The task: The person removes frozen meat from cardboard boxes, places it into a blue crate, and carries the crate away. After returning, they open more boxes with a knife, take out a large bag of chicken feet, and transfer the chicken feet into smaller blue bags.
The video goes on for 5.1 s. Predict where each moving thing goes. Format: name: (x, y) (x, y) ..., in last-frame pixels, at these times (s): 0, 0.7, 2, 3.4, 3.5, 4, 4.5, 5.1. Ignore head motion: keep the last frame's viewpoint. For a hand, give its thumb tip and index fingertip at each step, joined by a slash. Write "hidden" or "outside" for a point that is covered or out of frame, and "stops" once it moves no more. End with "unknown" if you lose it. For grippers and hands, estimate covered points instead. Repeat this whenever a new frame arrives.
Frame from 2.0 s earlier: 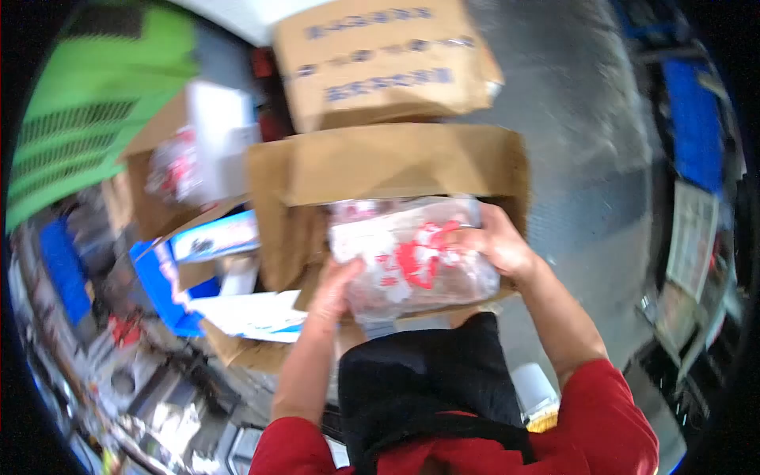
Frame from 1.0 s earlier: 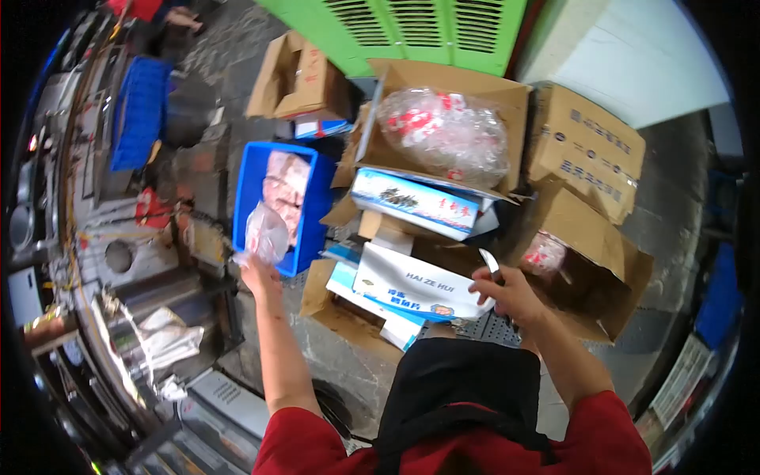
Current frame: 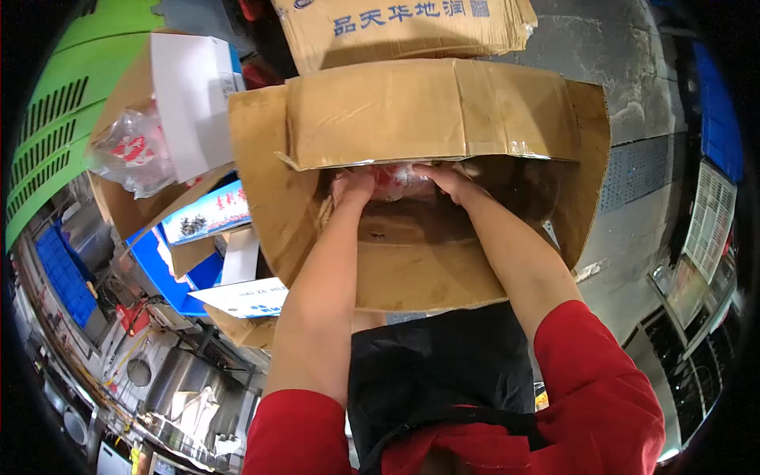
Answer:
small black-handled knife: hidden hidden (93, 215) hidden hidden hidden (478, 177) (420, 216)
clear red-printed bag of frozen meat: (394, 182) (381, 259) (82, 238) hidden hidden hidden hidden hidden
clear red-printed bag of frozen meat: hidden hidden hidden hidden hidden hidden (449, 172) (500, 177)
left hand: (372, 171)/(344, 168) (328, 235)/(316, 205) (85, 251)/(81, 242) (359, 110)/(376, 94) (355, 112)/(374, 94) (353, 108)/(371, 88) (348, 127)/(362, 113) (372, 292)/(360, 246)
right hand: (414, 169)/(430, 163) (451, 285)/(437, 229) (95, 234)/(105, 227) (563, 107)/(549, 100) (562, 107)/(545, 101) (525, 127)/(519, 131) (475, 138)/(464, 139) (546, 180)/(532, 160)

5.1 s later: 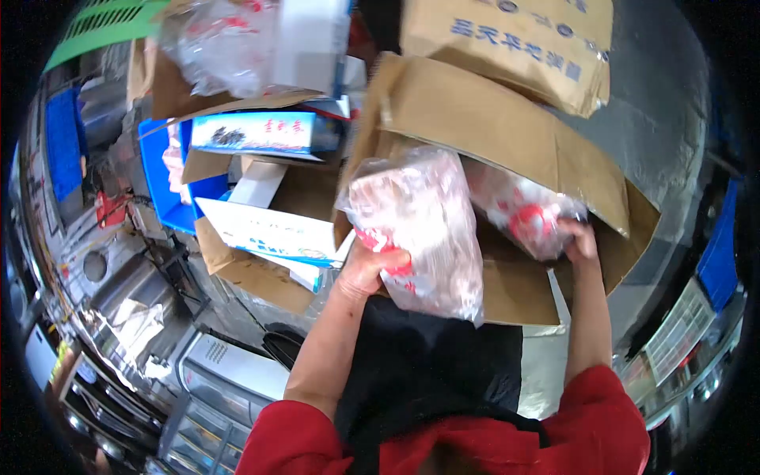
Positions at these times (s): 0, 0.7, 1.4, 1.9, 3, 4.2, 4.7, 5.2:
small black-handled knife: (463, 211) (299, 242) hidden hidden (620, 300) hidden hidden hidden
clear red-printed bag of frozen meat: (418, 232) (137, 271) hidden hidden hidden hidden hidden hidden
clear red-printed bag of frozen meat: (525, 211) (263, 261) (105, 266) (80, 263) (247, 39) hidden hidden hidden
large open brown cardboard box: (499, 178) (499, 178) (499, 178) hidden (511, 200) (200, 80) (247, 64) (250, 81)
blue and white carton with brown flaps: (264, 271) (264, 271) (264, 271) (264, 271) (264, 271) (264, 271) (264, 271) (248, 259)
left hand: (405, 257)/(403, 216) (129, 289)/(136, 261) (95, 282)/(104, 266) (68, 282)/(71, 281) (225, 82)/(231, 71) (63, 155)/(66, 141) (159, 228)/(162, 223) (280, 282)/(286, 283)
right hand: (561, 228)/(555, 209) (302, 311)/(292, 247) (103, 242)/(104, 221) (94, 211)/(96, 202) (607, 293)/(629, 296) unknown

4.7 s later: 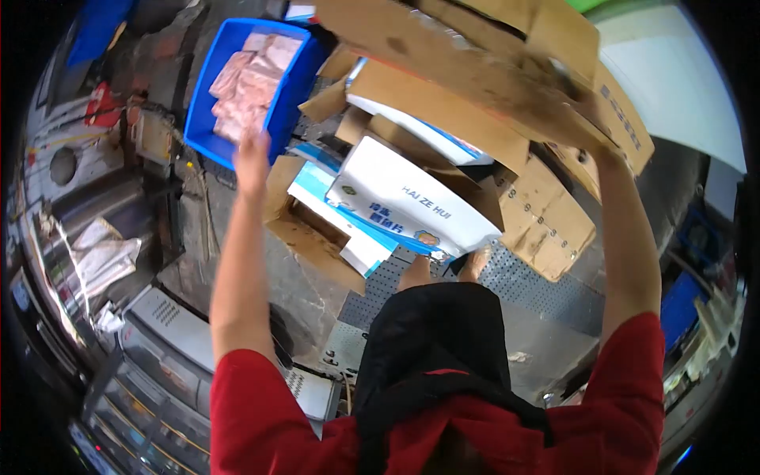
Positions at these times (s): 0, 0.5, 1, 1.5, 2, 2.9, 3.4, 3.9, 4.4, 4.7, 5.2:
small black-handled knife: hidden hidden (471, 348) hidden hidden hidden hidden hidden (351, 186) (357, 231) (293, 201)
large open brown cardboard box: (475, 59) (406, 78) stops
white HAI ZE HUI fish carton: (410, 199) (399, 195) (388, 311) hidden hidden (440, 15) stops
blue and white carton with brown flaps: (323, 220) (318, 219) (283, 297) (207, 336) (134, 290) outside outside hidden hidden hidden outside
small white carton with teal trim: hidden hidden hidden hidden hidden hidden hidden (294, 198) (328, 203) (352, 204) (368, 209)
blue plastic crate of meat: (252, 89) (252, 89) (252, 89) (252, 89) (252, 89) (252, 89) (252, 89) (257, 107) (265, 116) (258, 162) (245, 240)
left hand: (266, 138)/(263, 134) (328, 253)/(329, 256) (266, 334)/(270, 332) (233, 413)/(231, 406) outside/(153, 464) (651, 134)/(593, 92) (302, 275)/(303, 275) (226, 159)/(226, 152) (242, 169)/(245, 169) (239, 233)/(241, 232) (257, 303)/(257, 302)
right hand: (559, 90)/(562, 88) (453, 219)/(458, 206) (470, 367)/(467, 347) unknown

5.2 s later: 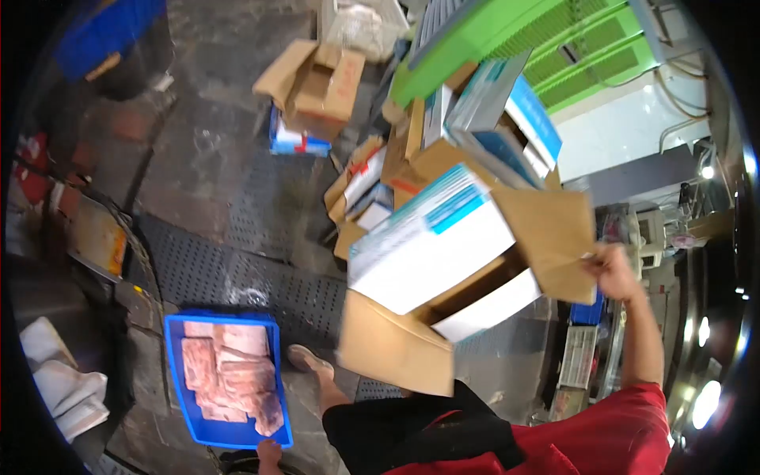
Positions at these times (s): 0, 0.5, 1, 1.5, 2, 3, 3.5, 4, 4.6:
small black-handled knife: (406, 276) (387, 223) (353, 128) (325, 411) (319, 390) (309, 345) (362, 269) (119, 149) hidden
small white carton with teal trim: (457, 267) (532, 138) stops
blue plastic crate of meat: (228, 380) (234, 382) (234, 382) (234, 382) (236, 386) (236, 399) stops
long dark water hose: (148, 279) (148, 279) (148, 279) (184, 375) (166, 388) (194, 342) (178, 302) (165, 261) (165, 261)
left hand: (279, 443)/(276, 443) (317, 444)/(319, 443) (287, 474)/(284, 472) (206, 437)/(196, 431) (173, 441)/(165, 440) (219, 421)/(214, 421) (206, 394)/(191, 398) (224, 390)/(233, 393) unknown
right hand: (587, 267)/(582, 255) (619, 61)/(618, 57) (368, 142)/(348, 132) (326, 419)/(326, 415) (265, 322)/(272, 311) (284, 354)/(291, 351) (342, 277)/(345, 279) (203, 114)/(209, 111) unknown

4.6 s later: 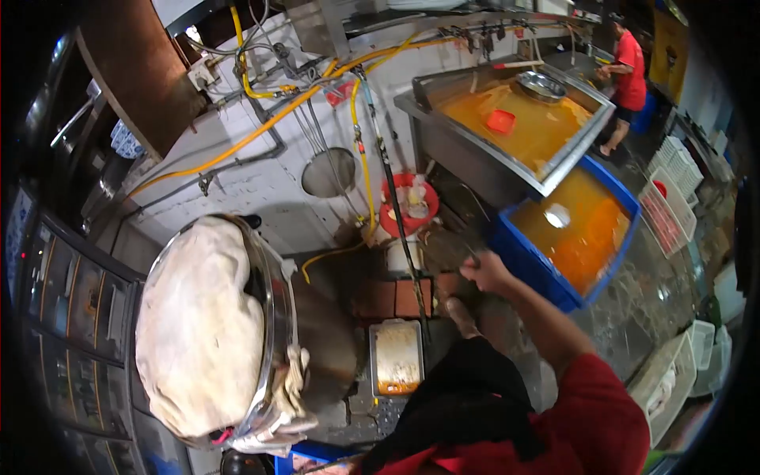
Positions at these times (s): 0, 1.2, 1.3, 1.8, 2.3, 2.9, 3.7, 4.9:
left hand: (341, 381)/(345, 382) (484, 469)/(487, 467) outside outside outside unknown
right hand: (462, 270)/(469, 269) (375, 243)/(381, 237) (377, 338)/(381, 336) (369, 474)/(370, 471) outside outside unknown

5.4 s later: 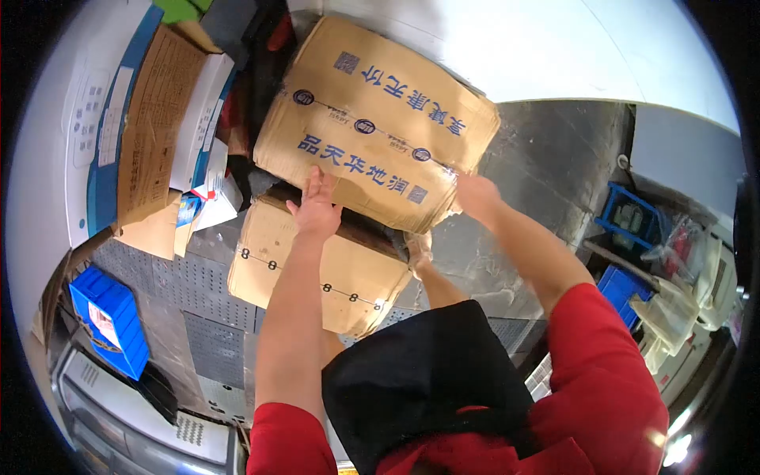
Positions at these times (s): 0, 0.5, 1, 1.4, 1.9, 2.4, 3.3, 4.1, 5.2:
small black-handled knife: (455, 176) (473, 144) (468, 137) (463, 157) (390, 183) (423, 203) (412, 196) (432, 218) (507, 180)
brown cardboard box with blue lettering: (374, 125) (386, 135) (387, 142) (370, 159) (362, 170) (364, 171) (370, 159) (360, 195) (372, 156)
left hand: (337, 208)/(329, 175) (388, 159)/(401, 134) (379, 208)/(385, 203) (344, 283)/(352, 266) (347, 284)/(352, 265) (349, 283)/(353, 267) (333, 245)/(329, 239) (367, 189)/(359, 196) (232, 187)/(225, 174)
right hand: (462, 190)/(460, 186) (471, 157)/(477, 150) (462, 149)/(470, 137) (452, 164)/(462, 156) (397, 190)/(394, 176) (426, 207)/(427, 195) (426, 190)/(413, 176) (448, 209)/(436, 208) (490, 172)/(492, 173)

